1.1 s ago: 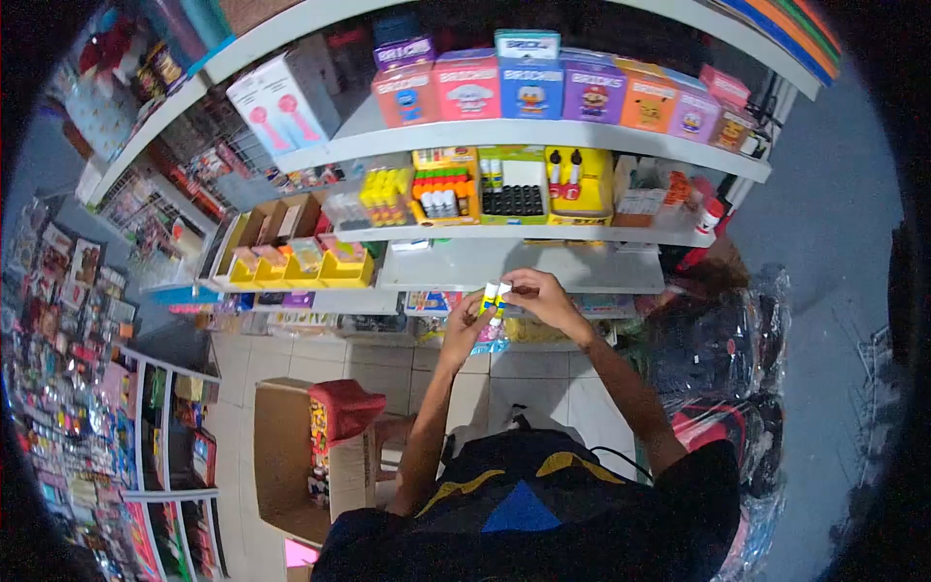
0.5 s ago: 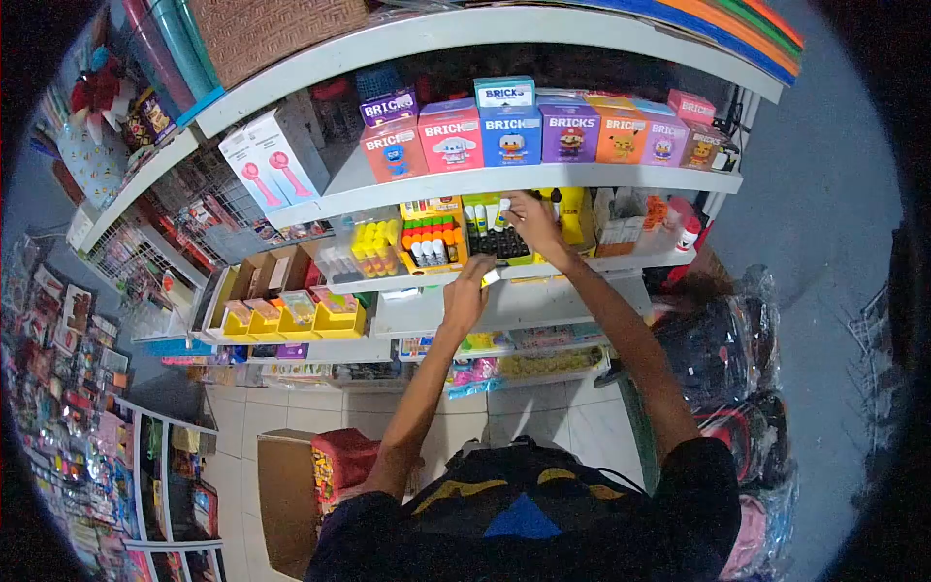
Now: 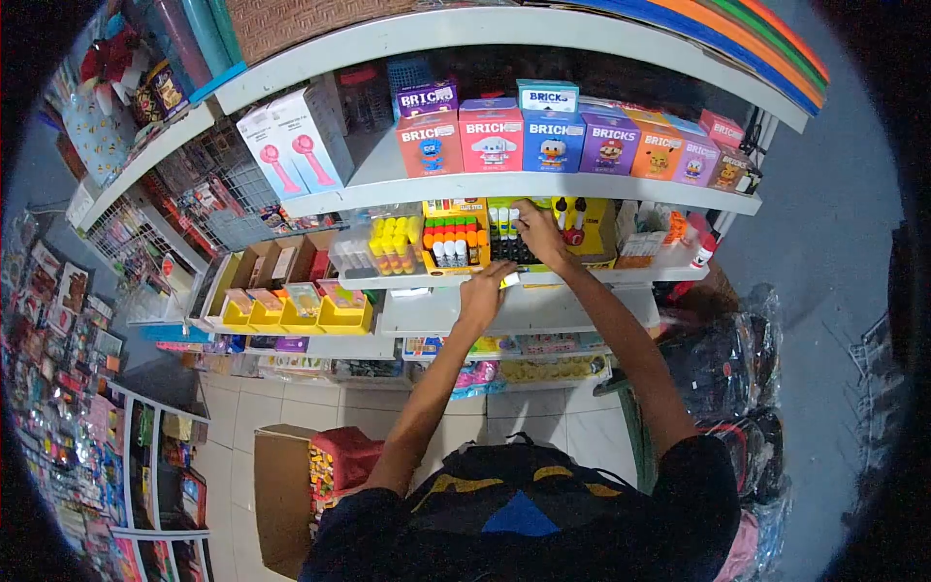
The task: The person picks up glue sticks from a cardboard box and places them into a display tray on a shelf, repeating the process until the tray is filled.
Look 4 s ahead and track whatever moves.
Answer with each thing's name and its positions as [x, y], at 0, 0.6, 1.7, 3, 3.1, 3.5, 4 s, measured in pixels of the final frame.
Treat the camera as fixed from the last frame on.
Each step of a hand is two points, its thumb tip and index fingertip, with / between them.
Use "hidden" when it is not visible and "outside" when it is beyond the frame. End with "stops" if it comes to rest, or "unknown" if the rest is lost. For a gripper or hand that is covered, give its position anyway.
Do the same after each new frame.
white glue stick with yellow label: [506, 281] [507, 285] [525, 274] [524, 217] stops
left hand: [498, 290]/[513, 266] [500, 295]/[514, 268] [530, 285]/[520, 262] [517, 297]/[522, 263] [517, 297]/[521, 264] [515, 294]/[521, 262] [511, 281]/[521, 261]
right hand: [517, 220]/[516, 207] [515, 220]/[517, 211] [541, 267]/[540, 256] [524, 218]/[525, 207] [523, 218]/[525, 207] [523, 215]/[526, 209] [525, 228]/[528, 217]

